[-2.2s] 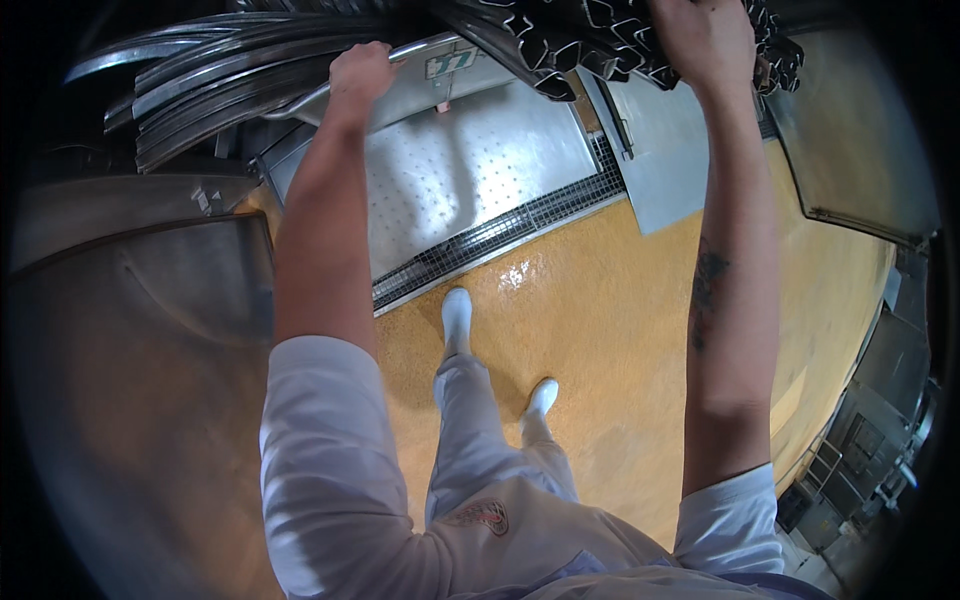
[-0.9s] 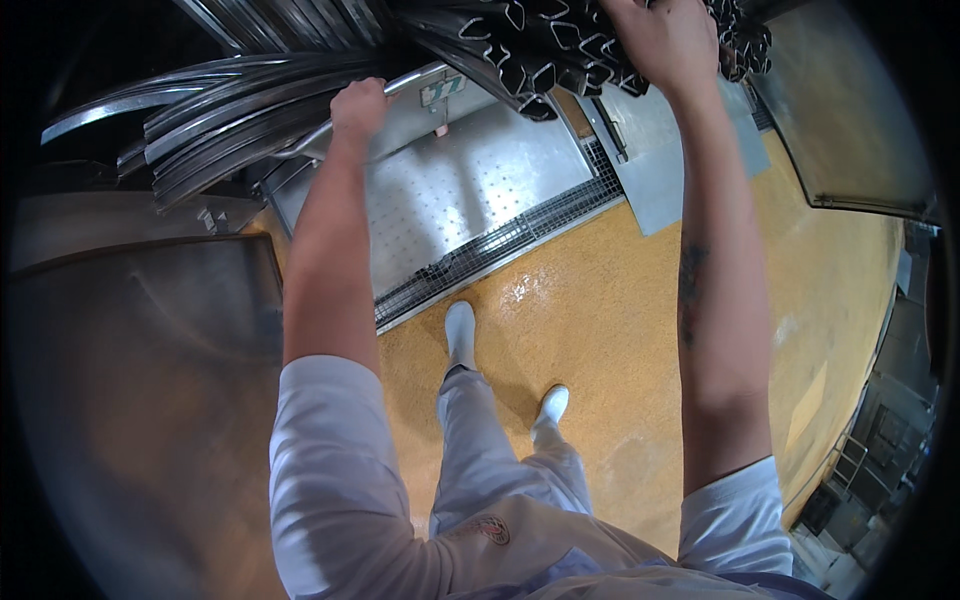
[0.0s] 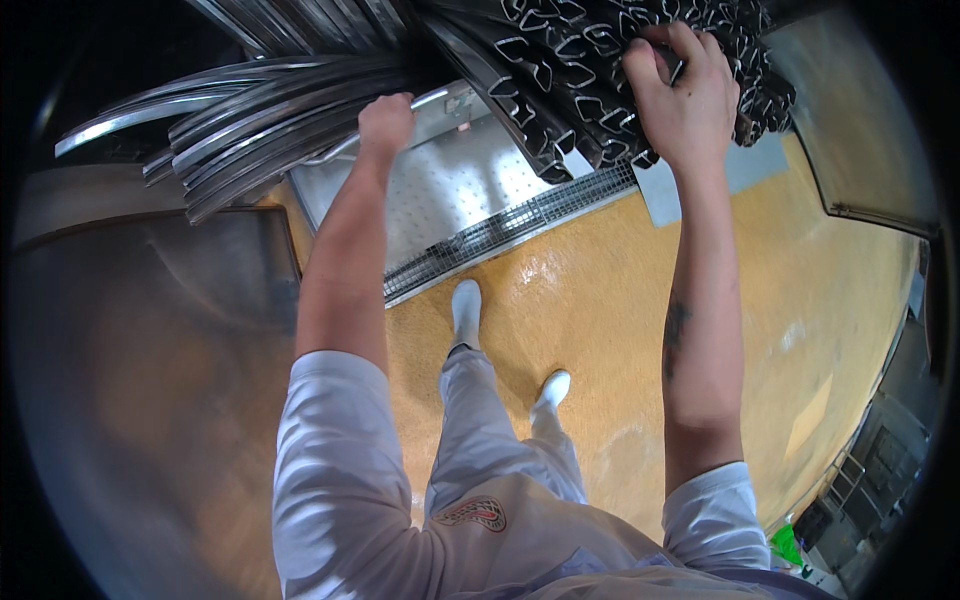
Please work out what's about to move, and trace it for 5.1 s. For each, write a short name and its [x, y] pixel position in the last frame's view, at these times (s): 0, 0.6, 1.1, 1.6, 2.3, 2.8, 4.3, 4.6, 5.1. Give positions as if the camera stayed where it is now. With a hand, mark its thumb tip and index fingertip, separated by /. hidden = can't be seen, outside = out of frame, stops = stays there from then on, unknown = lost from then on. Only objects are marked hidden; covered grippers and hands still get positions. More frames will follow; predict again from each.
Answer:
steel tub cart loaded with metal rods: [427, 67] [432, 65] [435, 71] [437, 100] [436, 98] [434, 97] [431, 52] stops
left hand: [416, 112]/[411, 106] [406, 114]/[408, 108] [410, 120]/[417, 115] [419, 149]/[426, 143] [420, 161]/[425, 156] [414, 159]/[419, 152] [543, 297]/[537, 295] [579, 209]/[568, 204] [610, 232]/[604, 234]
right hand: [639, 48]/[649, 38] [743, 106]/[706, 79] [719, 107]/[697, 84] [712, 111]/[693, 91] [709, 122]/[687, 109] [696, 111]/[683, 98] [725, 313]/[720, 314] [759, 193]/[753, 195] [731, 101]/[728, 105]

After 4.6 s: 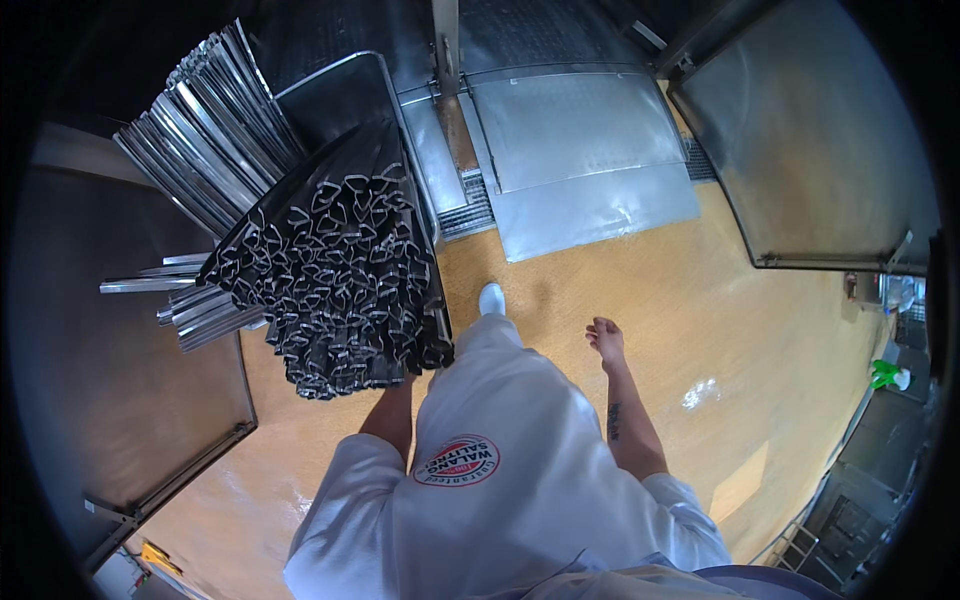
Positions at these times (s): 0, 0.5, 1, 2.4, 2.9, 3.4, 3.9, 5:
steel tub cart loaded with metal rods: [330, 202] [330, 202] [330, 202] [330, 202] [330, 202] [338, 224] [336, 202] [323, 192]
left hand: [422, 339]/[418, 333] [445, 359]/[446, 357] [484, 295]/[476, 287] [326, 422]/[322, 413] [273, 346]/[267, 328] [288, 306]/[290, 297] [286, 288]/[287, 280] [282, 290]/[281, 284]
right hand: [597, 322]/[593, 323] [580, 233]/[579, 236] [520, 139]/[514, 141] [408, 366]/[415, 362] [301, 339]/[302, 322] [318, 305]/[312, 291] [303, 278]/[310, 266] [301, 279]/[304, 269]

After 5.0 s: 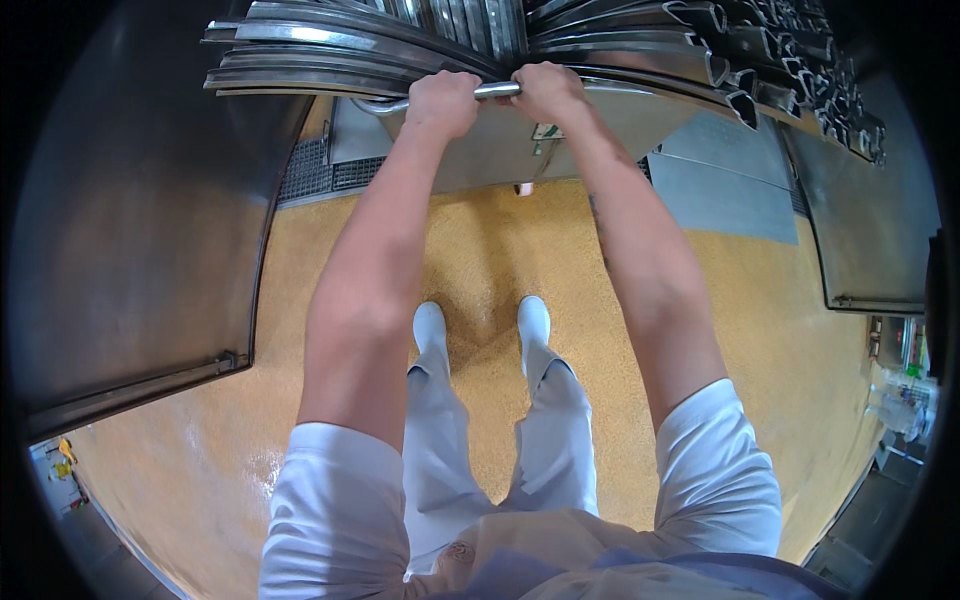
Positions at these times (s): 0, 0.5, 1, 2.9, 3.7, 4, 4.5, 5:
steel tub cart loaded with metal rods: [513, 63] [510, 113] [519, 110] [575, 177] [568, 155] [566, 137] [586, 197] [571, 184]
left hand: [472, 104]/[470, 98] [482, 165]/[483, 166] [488, 165]/[490, 169] [587, 280]/[588, 276] [579, 254]/[578, 246] [585, 255]/[582, 241] [607, 353]/[604, 355] [606, 335]/[598, 332]
right hand: [513, 102]/[520, 95] [534, 162]/[537, 157] [540, 165]/[545, 157] [630, 273]/[629, 261] [609, 248]/[621, 229] [617, 248]/[625, 228] [641, 329]/[641, 313] [635, 308]/[640, 288]

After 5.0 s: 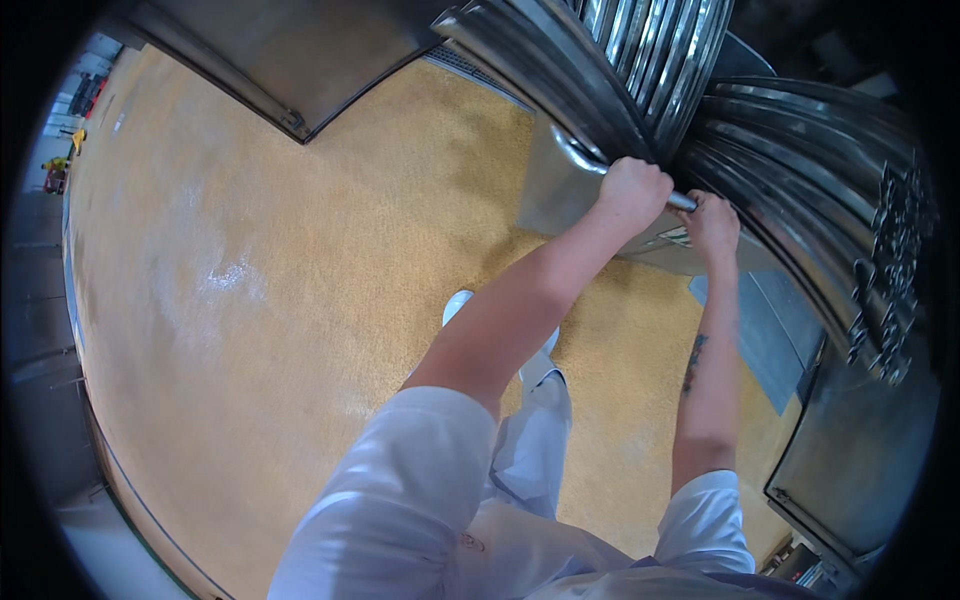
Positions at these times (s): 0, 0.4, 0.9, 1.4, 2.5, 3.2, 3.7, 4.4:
steel tub cart loaded with metal rods: [660, 157] [656, 162] [660, 173] [657, 168] [656, 187] [654, 199] [659, 213] [663, 182]
left hand: [656, 195]/[649, 194] [660, 205]/[655, 205] [638, 238]/[638, 239] [635, 209]/[635, 204] [628, 279]/[629, 278] [367, 350]/[373, 337] [227, 348]/[234, 349] [262, 68]/[269, 71]
right hand: [679, 210]/[688, 200] [686, 223]/[691, 213] [672, 253]/[682, 238] [672, 228]/[678, 223] [671, 298]/[674, 289] [650, 336]/[659, 314] [601, 355]/[633, 314] [519, 334]/[568, 330]

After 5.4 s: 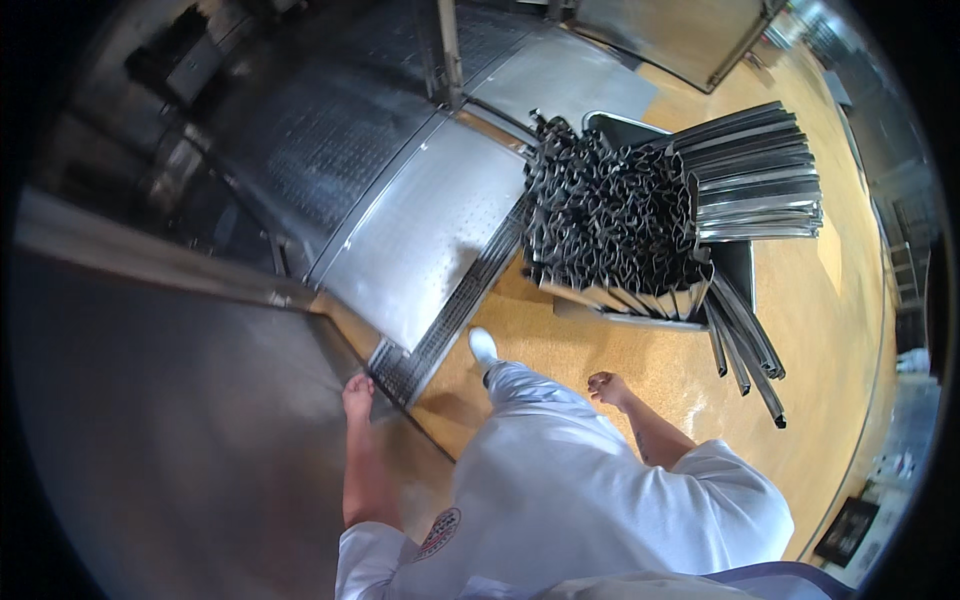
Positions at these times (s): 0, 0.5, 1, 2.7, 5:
steel tub cart loaded with metal rods: [653, 225] [653, 225] [653, 225] [637, 222] [703, 272]
left hand: [366, 381]/[368, 379] [349, 329]/[352, 331] [386, 130]/[388, 130] [597, 134]/[602, 127] unknown
right hand: [589, 381]/[587, 382] [533, 339]/[532, 344] [473, 233]/[470, 243] [595, 180]/[599, 178] [759, 213]/[764, 222]

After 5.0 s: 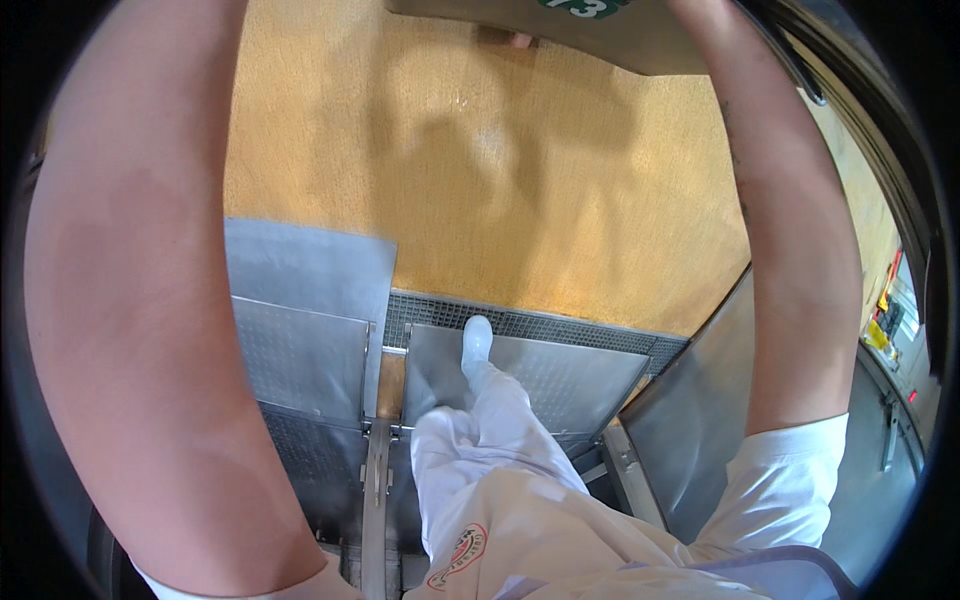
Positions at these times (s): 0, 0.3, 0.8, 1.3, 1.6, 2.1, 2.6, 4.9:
steel tub cart loaded with metal rods: [555, 18] outside outside hidden hidden hidden hidden hidden

